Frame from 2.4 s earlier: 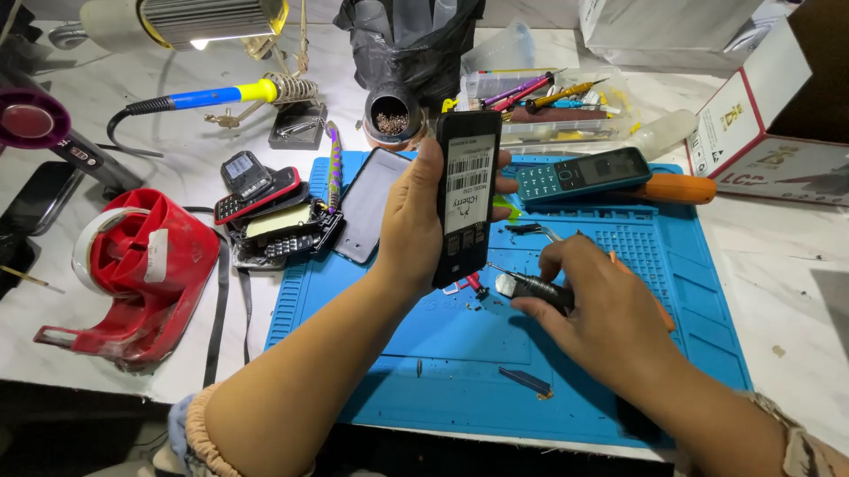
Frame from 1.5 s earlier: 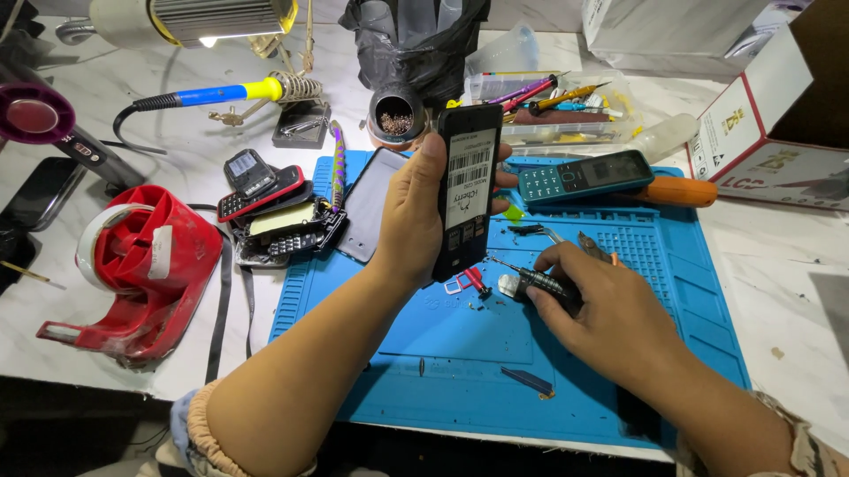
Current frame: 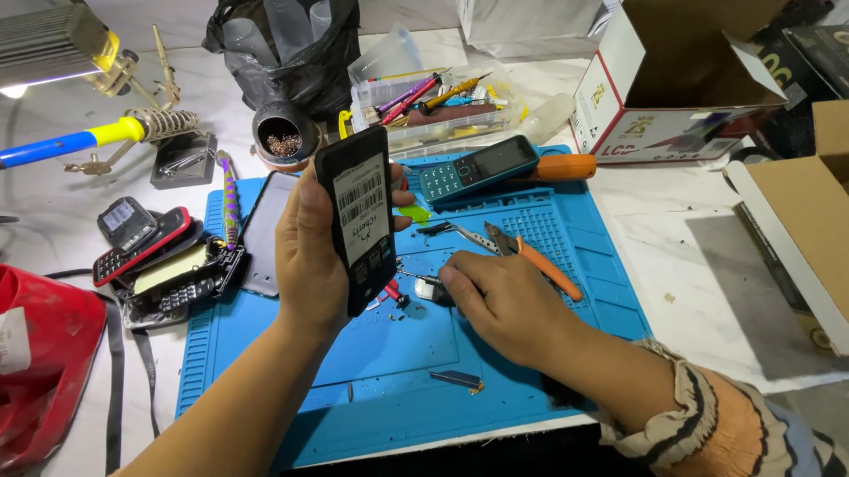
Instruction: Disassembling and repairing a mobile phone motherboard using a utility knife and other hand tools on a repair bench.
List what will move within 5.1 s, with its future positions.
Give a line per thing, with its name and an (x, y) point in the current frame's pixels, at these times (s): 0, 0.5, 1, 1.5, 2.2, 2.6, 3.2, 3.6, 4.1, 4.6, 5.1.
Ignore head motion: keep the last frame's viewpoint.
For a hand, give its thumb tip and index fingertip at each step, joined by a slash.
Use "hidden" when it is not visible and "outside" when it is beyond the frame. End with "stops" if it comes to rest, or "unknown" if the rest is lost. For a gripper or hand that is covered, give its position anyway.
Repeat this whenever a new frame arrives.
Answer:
black smartphone with barcode label: (359, 219) (348, 215) (323, 207) (333, 207) (347, 211) (352, 216) (336, 207) (326, 205) (337, 209) (238, 172) (293, 208)
gray metal precision screwdriver: (444, 282) (453, 281) (461, 276) (461, 276) (456, 278) (461, 279) (454, 274) (457, 275) (464, 259) (493, 230) (496, 220)
left hand: (309, 189)/(362, 149) (292, 189)/(356, 148) (258, 176)/(341, 141) (269, 172)/(349, 141) (291, 179)/(352, 147) (304, 186)/(363, 154) (277, 174)/(357, 145) (256, 169)/(347, 141) (261, 159)/(371, 140) (145, 147)/(243, 103) (322, 241)/(299, 158)
right hand: (444, 271)/(456, 300) (427, 307)/(458, 267) (439, 289)/(458, 273) (443, 284)/(447, 267) (435, 291)/(442, 273) (437, 296)/(457, 249) (440, 290)/(430, 225) (440, 293)/(429, 242) (453, 277)/(441, 231) (482, 245)/(465, 220) (484, 241)/(476, 200)

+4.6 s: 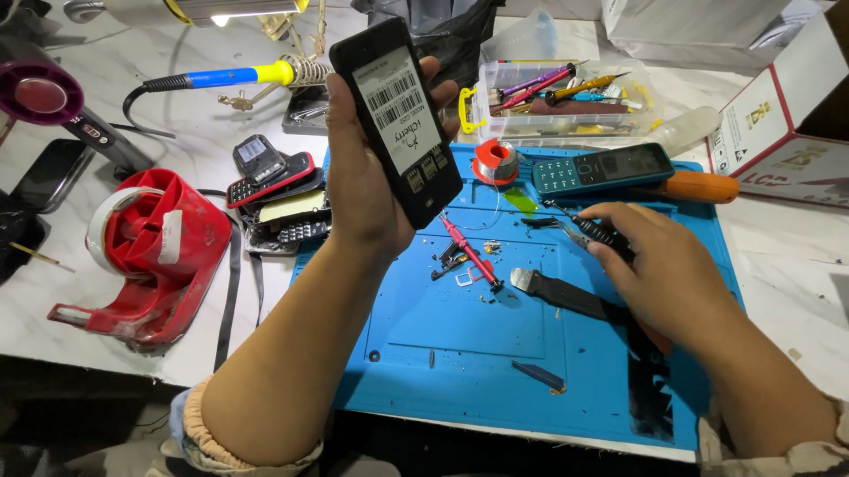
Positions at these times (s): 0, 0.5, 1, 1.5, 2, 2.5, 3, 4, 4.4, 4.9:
black smartphone with barcode label: (398, 122) (411, 170) (400, 165) (391, 167) (379, 156) (381, 157) (416, 180) (485, 241) (463, 157) (453, 143)
gray metal precision screwdriver: (600, 233) (591, 223) (639, 241) (548, 257) (546, 289) stops
black-handled pry knife: (573, 297) (573, 297) (573, 297) (573, 297) (611, 265) (664, 204) (744, 180) (616, 232) (593, 245) (586, 247)
left hand: (332, 82)/(417, 56) (429, 208)/(428, 123) (393, 196)/(416, 125) (375, 193)/(406, 130) (370, 184)/(396, 128) (371, 184)/(404, 122) (427, 214)/(444, 146) (495, 272)/(532, 217) (487, 174)/(490, 121) (476, 155)/(476, 103)
right hand: (594, 245)/(578, 216) (598, 241)/(596, 198) (651, 256)/(653, 236) (575, 275)/(581, 238) (600, 280)/(601, 257) (678, 211)/(672, 186) (710, 195)/(694, 181) (595, 230)/(590, 224) (607, 250)/(570, 227) (600, 251)/(566, 230)

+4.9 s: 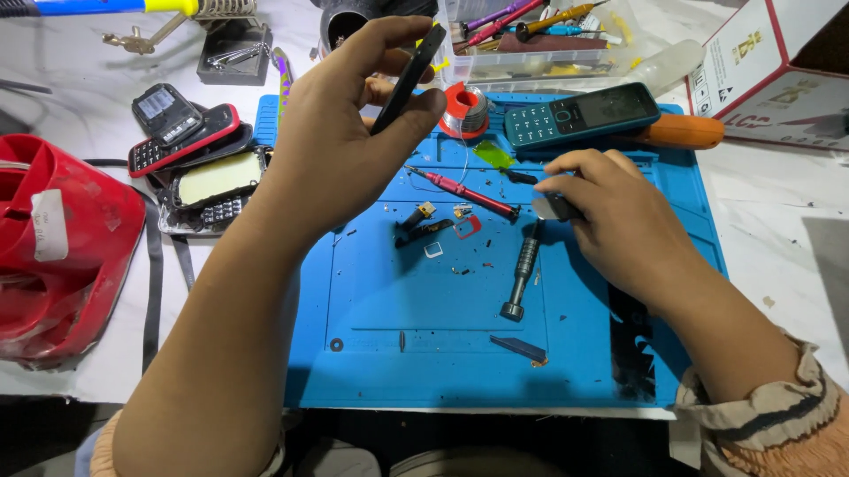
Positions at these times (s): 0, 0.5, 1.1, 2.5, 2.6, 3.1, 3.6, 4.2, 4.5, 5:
black smartphone with barcode label: (405, 87) (395, 114) (391, 122) (432, 157) (434, 160) (443, 171) (432, 168) (424, 168) (424, 170) (418, 167)
gray metal precision screwdriver: (525, 266) (525, 266) (525, 266) (525, 266) (525, 266) (525, 266) (525, 266) (525, 266) (525, 266) (522, 293)
black-handled pry knife: (562, 208) (560, 214) (538, 256) (606, 197) (607, 199) (608, 202) (567, 204) (631, 204) (620, 202) (550, 302)
red precision screwdriver: (466, 193) (466, 193) (466, 193) (466, 193) (466, 193) (543, 200) (529, 181) (573, 161) (566, 163) (574, 185)
left hand: (435, 103)/(431, 32) (436, 84)/(443, 41) (393, 38)/(424, 59) (355, 20)/(508, 58) (359, 29)/(513, 64) (367, 31)/(529, 81) (419, 53)/(504, 103) (433, 61)/(484, 116) (438, 66)/(487, 124) (424, 56)/(482, 123)
right hand: (577, 211)/(540, 190) (575, 217)/(525, 184) (523, 246)/(497, 229) (570, 187)/(561, 191) (571, 188)/(558, 193) (569, 192)/(559, 197) (558, 203)/(558, 211) (585, 194)/(572, 167) (578, 196)/(570, 170) (526, 294)/(501, 281)

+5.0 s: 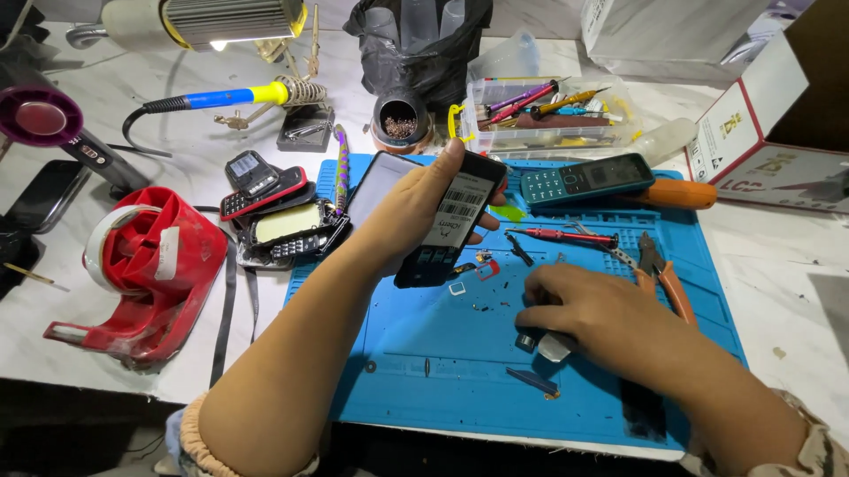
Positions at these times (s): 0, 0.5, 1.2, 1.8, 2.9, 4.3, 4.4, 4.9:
black smartphone with barcode label: (451, 220) (479, 255) (489, 266) (487, 266) (478, 259) (466, 249) stops
gray metal precision screwdriver: (535, 325) (617, 248) (636, 228) (636, 231) (599, 221) (578, 229) stops
black-handled pry knife: (565, 342) (681, 265) (696, 260) (694, 264) (667, 245) (584, 292) stops
left hand: (459, 142)/(502, 187) (489, 171)/(530, 224) (502, 173)/(544, 247) (504, 176)/(543, 250) (504, 193)/(524, 231) (494, 174)/(514, 227) (492, 176)/(512, 206) (495, 184)/(514, 207)
right hand: (544, 334)/(521, 321) (623, 260)/(671, 217) (641, 237)/(702, 231) (641, 240)/(702, 234) (605, 236)/(618, 224) (585, 243)/(574, 212) (582, 241)/(574, 223) (582, 239)/(571, 221)

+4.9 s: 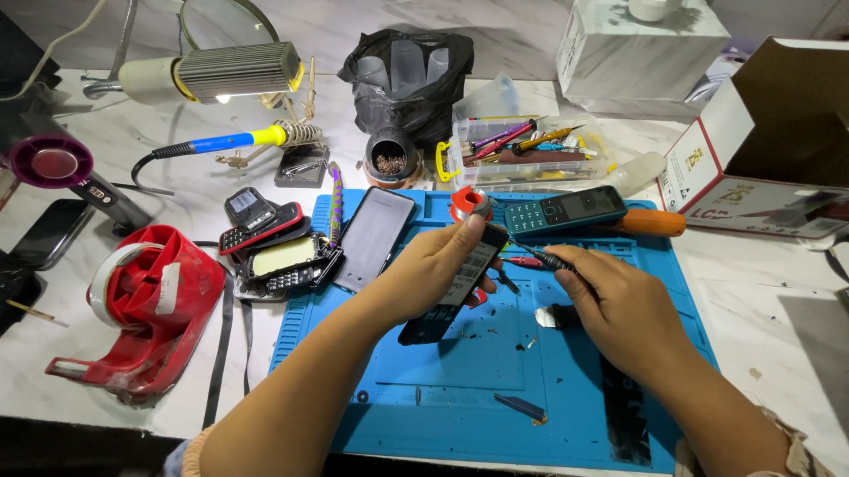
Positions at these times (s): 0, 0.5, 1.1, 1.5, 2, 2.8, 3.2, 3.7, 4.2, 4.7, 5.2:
black smartphone with barcode label: (455, 284) (459, 289) (463, 289) (448, 274) (437, 254) (447, 253) (494, 274) (510, 270) (520, 294) (549, 294) (566, 233)
gray metal precision screwdriver: (553, 262) (549, 269) (554, 271) (559, 287) (525, 385) (528, 341) (564, 353) stops
red precision screwdriver: (527, 262) (527, 262) (527, 262) (527, 262) (523, 264) (546, 286) stops
left hand: (477, 218)/(497, 238) (486, 229)/(500, 232) (493, 236)/(509, 238) (465, 212)/(493, 233) (437, 184)/(487, 214) (426, 183)/(487, 204) (471, 225)/(507, 209) (514, 289)/(512, 205) (509, 342)/(539, 233) (552, 335)/(555, 247) (522, 280)/(531, 210)
right hand: (560, 267)/(550, 251) (564, 269)/(548, 264) (572, 264)/(567, 242) (548, 296)/(539, 269) (535, 273)/(529, 272) (548, 361)/(548, 341) (504, 332)/(529, 257) (499, 342)/(519, 249) (536, 298)/(542, 248) (540, 288)/(519, 239) (595, 242)/(630, 190)

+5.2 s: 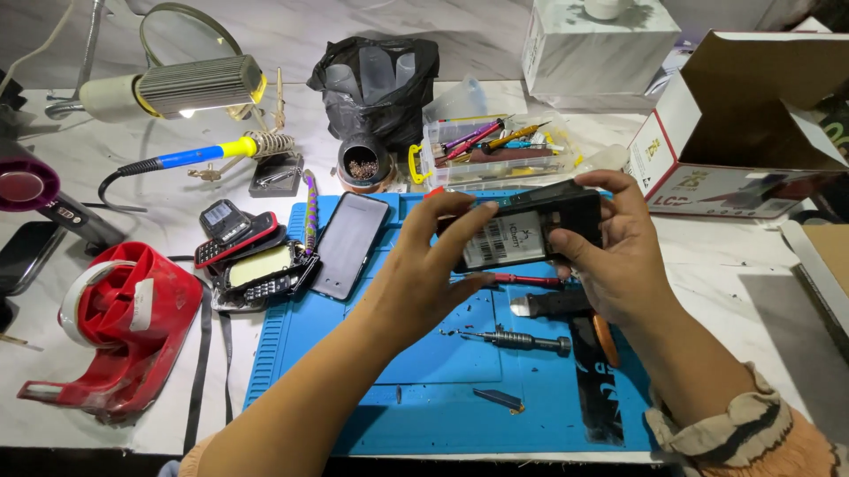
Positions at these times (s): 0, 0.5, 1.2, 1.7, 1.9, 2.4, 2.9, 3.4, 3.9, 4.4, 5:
black smartphone with barcode label: (525, 228) (509, 261) (504, 255) (479, 276) (470, 267) (481, 268) (487, 286) (497, 295) (497, 297) (496, 297) (477, 293)
black-handled pry knife: (560, 305) (560, 305) (565, 305) (570, 253) (574, 247) (639, 208) (653, 265) (628, 284) (624, 292) (622, 292) (597, 315)
left hand: (489, 275)/(487, 208) (518, 307)/(496, 211) (533, 309)/(484, 206) (480, 250)/(504, 225) (458, 239)/(502, 256) (467, 235)/(509, 242) (499, 269)/(496, 244) (511, 280)/(501, 252) (510, 280)/(502, 252) (510, 277)/(501, 253) (450, 240)/(471, 244)
right hand: (554, 235)/(584, 184) (610, 214)/(558, 210) (553, 314)/(566, 291) (563, 264)/(564, 258) (569, 258)/(558, 235) (640, 202)/(675, 190) (604, 259)/(632, 234) (577, 270)/(592, 249) (572, 276)/(587, 253) (569, 275)/(584, 254) (547, 297)/(558, 275)

